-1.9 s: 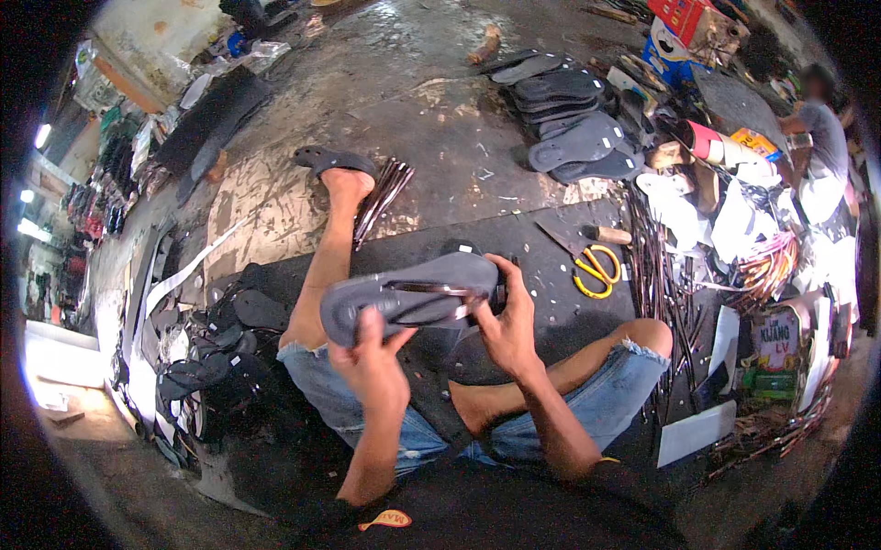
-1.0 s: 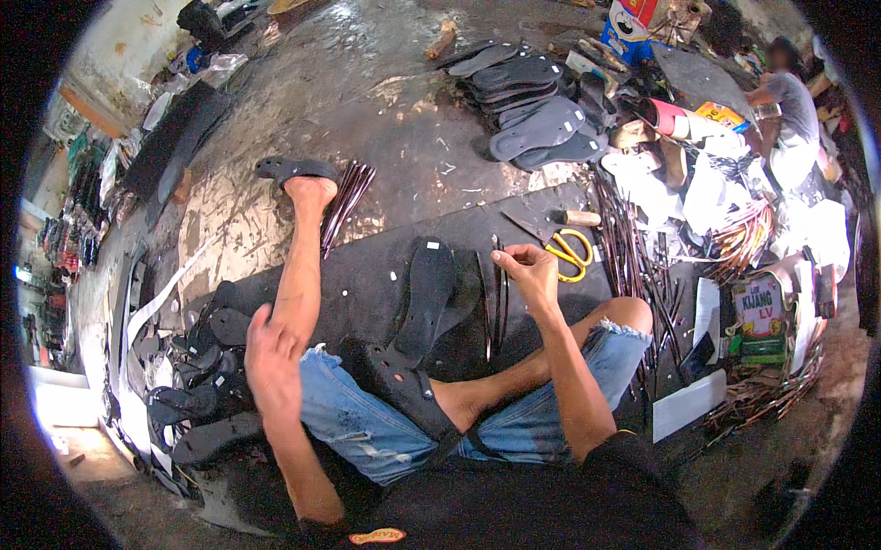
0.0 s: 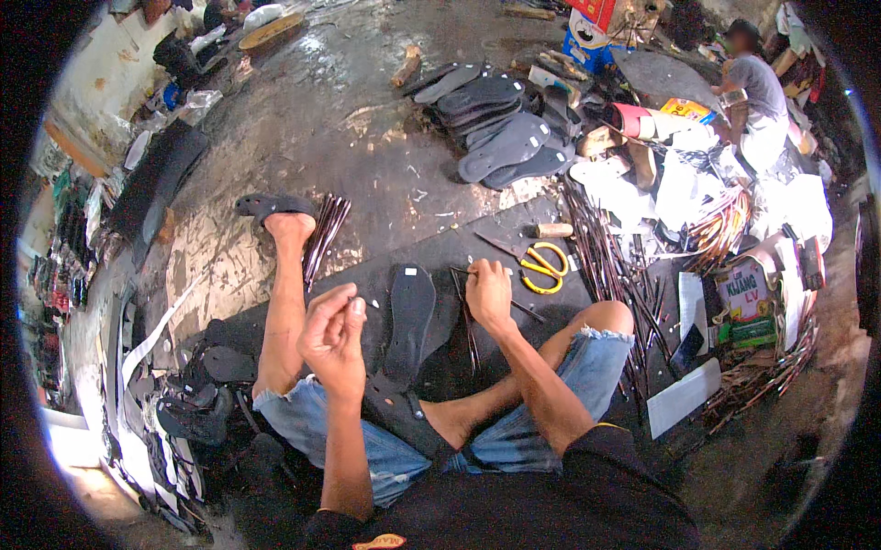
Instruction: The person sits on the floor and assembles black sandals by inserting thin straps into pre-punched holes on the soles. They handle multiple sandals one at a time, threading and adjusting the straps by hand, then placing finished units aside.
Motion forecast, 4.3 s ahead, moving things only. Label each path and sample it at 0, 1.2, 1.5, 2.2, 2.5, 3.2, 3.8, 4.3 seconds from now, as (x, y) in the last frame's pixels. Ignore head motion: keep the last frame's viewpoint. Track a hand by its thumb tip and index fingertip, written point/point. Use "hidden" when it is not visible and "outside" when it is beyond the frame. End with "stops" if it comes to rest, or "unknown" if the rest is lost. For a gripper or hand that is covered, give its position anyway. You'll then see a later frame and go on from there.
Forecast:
black sandal sole with white sticker: (407, 319) (399, 323) (415, 319) (406, 309) (413, 315) (398, 300) (383, 280) (389, 274)
thin glossy brown strap: (468, 313) (519, 298) (437, 301) (434, 314) (432, 303) (425, 274) (410, 245) (425, 256)
left hand: (358, 305)/(349, 290) (395, 304)/(375, 290) (410, 309)/(403, 294) (403, 324)/(398, 292) (407, 328)/(401, 295) (391, 354)/(375, 306) (404, 325)/(402, 299) (410, 321)/(406, 302)
right hand: (474, 275)/(478, 268) (434, 295)/(443, 288) (429, 301)/(434, 291) (419, 311)/(420, 296) (421, 320)/(419, 312) (451, 291)/(452, 275) (444, 301)/(445, 294) (425, 322)/(432, 310)

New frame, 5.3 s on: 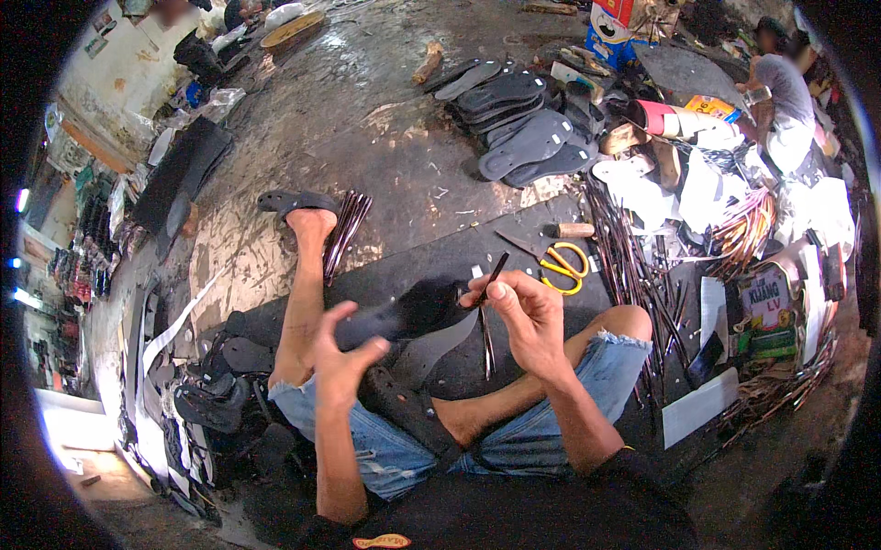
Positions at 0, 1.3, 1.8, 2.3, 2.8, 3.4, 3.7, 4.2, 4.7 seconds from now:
black sandal sole with white sticker: (402, 313) (475, 312) (460, 320) (209, 410) (220, 442) (220, 442) (220, 442) hidden hidden
black sandal sole with white sticker: (438, 344) (438, 344) (438, 344) (438, 344) (438, 344) (438, 344) (438, 344) (446, 321) (448, 308)
thin glossy brown strap: (485, 282) (483, 303) (464, 311) hidden hidden hidden hidden hidden hidden
thin glossy brown strap: (487, 346) (487, 346) (487, 346) (483, 328) (439, 332) (428, 325) (422, 310) (585, 307) (465, 300)
left hand: (386, 344)/(360, 305) (424, 369)/(434, 345) (459, 347)/(455, 320) (215, 429)/(192, 422) (441, 314)/(431, 286) (424, 315)/(417, 295) (428, 317)/(422, 296) (435, 312)/(426, 290) (439, 311)/(426, 289)
right hand: (484, 287)/(470, 289) (488, 272)/(496, 248) (467, 287)/(491, 248) (476, 286)/(488, 287) (451, 309)/(449, 299) (446, 317)/(441, 302) (435, 326)/(430, 310) (489, 300)/(495, 290) (452, 305)/(459, 294)

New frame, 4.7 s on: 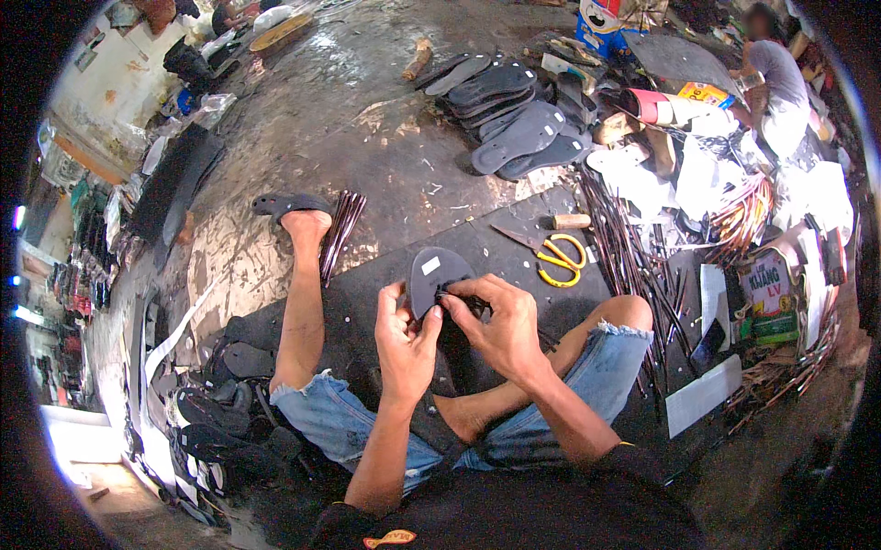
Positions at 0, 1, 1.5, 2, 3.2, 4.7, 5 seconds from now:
black sandal sole with white sticker: (443, 305) (430, 306) (439, 297) (453, 303) (405, 275) (405, 269) (413, 263)
thin glossy brown strap: (461, 296) (500, 318) (513, 325) hidden (447, 249) (450, 253) (450, 242)
left hand: (436, 308)/(422, 286) (424, 321)/(415, 291) (439, 317)/(428, 284) (453, 330)/(440, 287) (420, 315)/(421, 296) (432, 317)/(425, 297) (434, 309)/(424, 292)
right hand: (449, 302)/(455, 291) (445, 312)/(440, 297) (451, 311)/(449, 297) (467, 314)/(461, 298) (454, 303)/(459, 303) (444, 306)/(451, 305) (446, 303)/(455, 304)

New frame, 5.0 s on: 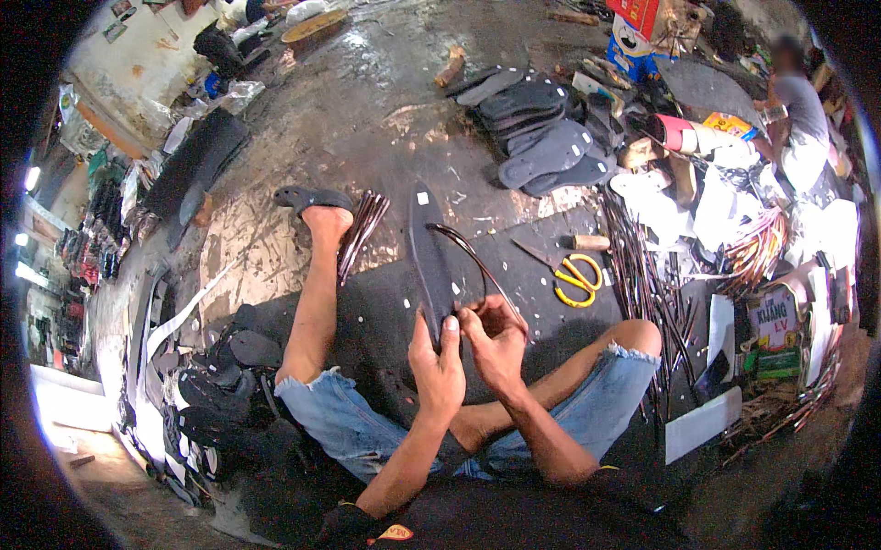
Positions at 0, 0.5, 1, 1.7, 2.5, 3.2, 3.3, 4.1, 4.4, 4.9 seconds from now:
black sandal sole with white sticker: (432, 269) (430, 273) (445, 295) (421, 306) (479, 322) (521, 366) (487, 358) hidden hidden hidden
thin glossy brown strap: (471, 253) (463, 254) (464, 288) (452, 299) (490, 314) hidden hidden hidden hidden hidden
small stack of black soles: (553, 158) (553, 158) (553, 158) (553, 158) (553, 158) (553, 158) (553, 158) (553, 158) (545, 143) (541, 129)
left hand: (450, 318)/(442, 300) (444, 319)/(438, 303) (437, 329)/(448, 308) (425, 318)/(413, 307) (438, 368)/(432, 348) (506, 386)/(491, 367) (473, 387)/(461, 368) (277, 184)/(274, 170) (463, 80)/(440, 102) (477, 108)/(471, 121)
right hand: (462, 313)/(471, 314) (459, 308)/(461, 312) (489, 315)/(488, 303) (449, 306)/(453, 297) (500, 282)/(501, 265) (492, 321)/(514, 234) (485, 352)/(491, 253) (574, 171)/(575, 185) (565, 155)/(573, 167) (535, 129)/(562, 159)

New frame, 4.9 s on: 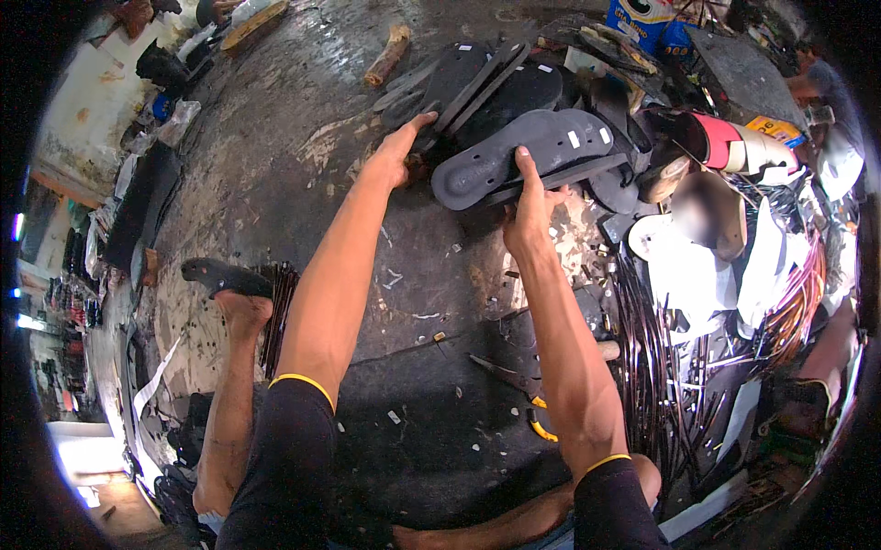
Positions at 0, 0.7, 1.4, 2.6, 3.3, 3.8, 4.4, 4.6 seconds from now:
bundle of glossy brown straps: (279, 309) (279, 309) (286, 310) (213, 482) (450, 490) (469, 494) stops
yellow-handled scissors: (534, 404) (534, 404) (534, 404) (534, 404) (578, 398) (580, 401) (582, 420) (582, 420)
large stack of black soles: (482, 99) (399, 271) (307, 320) stops
small stack of black soles: (527, 159) (544, 348) (440, 369) hidden hidden hidden hidden hidden
black sandal sole with white sticker: hidden hidden hidden (395, 417) (383, 439) stops
thin glossy brown strap: hidden hidden hidden hidden hidden hidden (563, 408) (560, 459)
left hand: (431, 114)/(430, 130) (425, 330)/(421, 342) (303, 335)/(286, 329) (234, 467)/(231, 450) (444, 472)/(422, 447) (438, 427)/(425, 404) (476, 369)/(467, 359) (467, 412)/(466, 398)
right hand: (518, 151)/(561, 185) (564, 325)/(572, 306) (439, 360)/(477, 295) (413, 370)/(450, 344) (611, 353)/(621, 343) (561, 406)/(580, 403) (563, 397)/(560, 380) (574, 422)/(574, 404)

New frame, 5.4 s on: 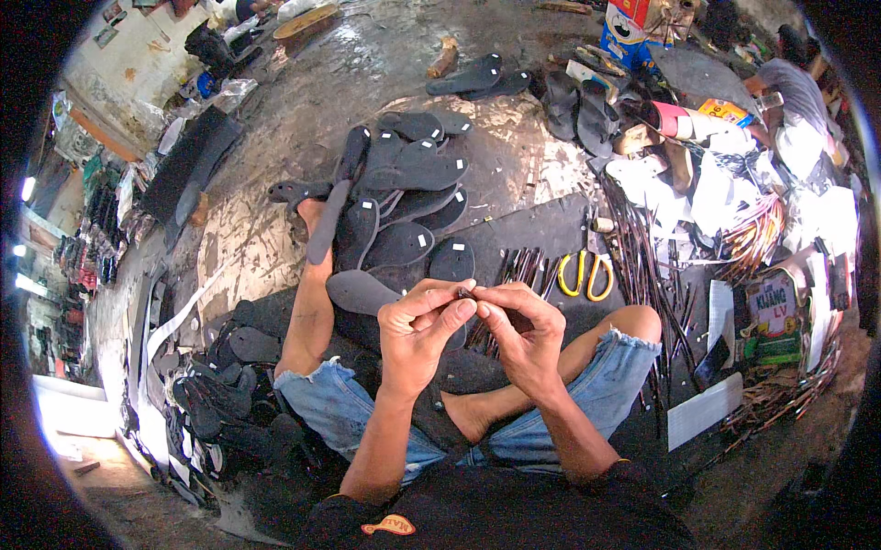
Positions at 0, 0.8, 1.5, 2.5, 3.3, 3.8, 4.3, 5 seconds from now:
black sandal sole with white sticker: (447, 272) (435, 289) (452, 317) (454, 319) (424, 303) (390, 262) (405, 255) (442, 281)
thin glossy brown strap: (468, 296) (575, 297) hidden hidden (463, 281) (438, 229) (451, 233) (450, 271)
left hand: (468, 306)/(466, 288) (446, 277)/(433, 267) (445, 335)/(438, 299) (448, 332)/(442, 295) (422, 360)/(406, 307) (408, 314)/(407, 291) (418, 307)/(420, 287) (427, 318)/(440, 295)
right hand: (478, 308)/(476, 292) (506, 279)/(515, 270) (466, 320)/(462, 311) (465, 324)/(463, 310) (467, 281)/(465, 264) (465, 294)/(466, 281) (437, 310)/(446, 296) (460, 326)/(450, 317)

